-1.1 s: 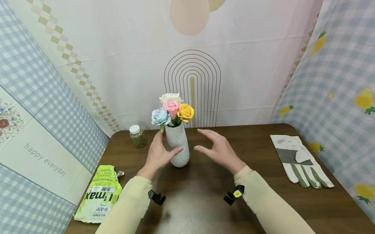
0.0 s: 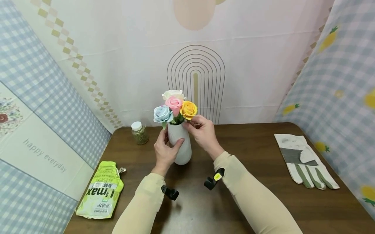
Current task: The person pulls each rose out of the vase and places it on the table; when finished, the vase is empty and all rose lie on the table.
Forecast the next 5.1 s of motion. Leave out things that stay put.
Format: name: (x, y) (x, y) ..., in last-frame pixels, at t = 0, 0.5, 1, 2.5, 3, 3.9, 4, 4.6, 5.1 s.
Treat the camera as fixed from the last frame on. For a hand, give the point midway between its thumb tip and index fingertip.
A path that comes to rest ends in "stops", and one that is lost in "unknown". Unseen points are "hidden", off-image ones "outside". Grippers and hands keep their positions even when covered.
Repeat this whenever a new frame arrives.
yellow rose: (189, 110) (187, 113) (196, 108) (224, 104) (259, 104) (271, 124) (266, 126) (264, 132) (258, 140)
right hand: (186, 123) (184, 118) (187, 115) (209, 107) (240, 105) (270, 135) (268, 136) (266, 142) (262, 148)

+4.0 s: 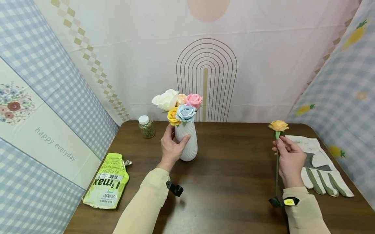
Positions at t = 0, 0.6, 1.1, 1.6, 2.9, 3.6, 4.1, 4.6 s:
yellow rose: (278, 127) (276, 133) (269, 141) (267, 144) (271, 143) stops
right hand: (280, 138) (277, 143) (271, 149) (269, 153) (274, 152) (274, 153) (270, 139) (226, 128)

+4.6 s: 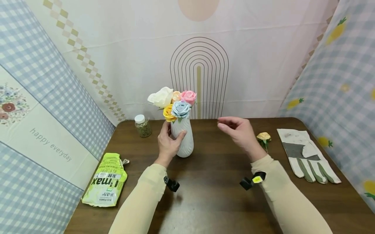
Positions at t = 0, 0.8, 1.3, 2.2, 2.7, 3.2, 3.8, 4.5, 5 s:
pink rose: (189, 97) (189, 97) (189, 97) (197, 92) (197, 94) (204, 96) (207, 97) (220, 92) (240, 89)
right hand: (220, 123) (190, 113) (188, 113) (191, 103) (190, 107) (193, 104) (194, 104) (203, 99) (221, 95)

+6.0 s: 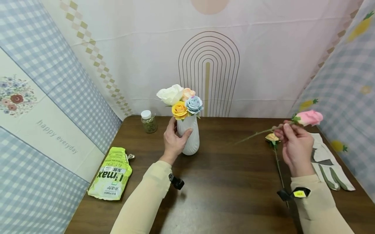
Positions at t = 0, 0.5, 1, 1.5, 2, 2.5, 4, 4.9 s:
pink rose: (308, 118) (285, 118) (266, 121) (262, 130) (262, 135) stops
right hand: (285, 123) (277, 132) (272, 134) (266, 142) (267, 147) (268, 146) (199, 116) (191, 110)

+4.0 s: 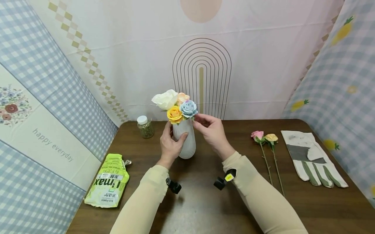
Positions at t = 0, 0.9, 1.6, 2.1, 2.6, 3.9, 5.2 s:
light blue rose: (189, 109) (189, 109) (191, 104) (194, 101) (196, 102) (224, 100) (300, 108)
right hand: (194, 119) (186, 113) (189, 108) (188, 107) (190, 109) (211, 104) (283, 111)

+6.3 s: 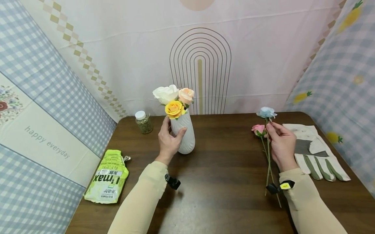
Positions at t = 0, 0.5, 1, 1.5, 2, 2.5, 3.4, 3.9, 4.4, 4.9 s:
light blue rose: (267, 113) (255, 118) (253, 125) (250, 130) stops
peach rose: (186, 96) (186, 96) (186, 96) (186, 96) (186, 96) (186, 96) (186, 96) (186, 96) (184, 92) (194, 87)
right hand: (269, 123) (259, 127) (256, 133) (254, 137) (254, 139) (259, 128) (191, 110) (186, 110) (184, 102) (186, 101)

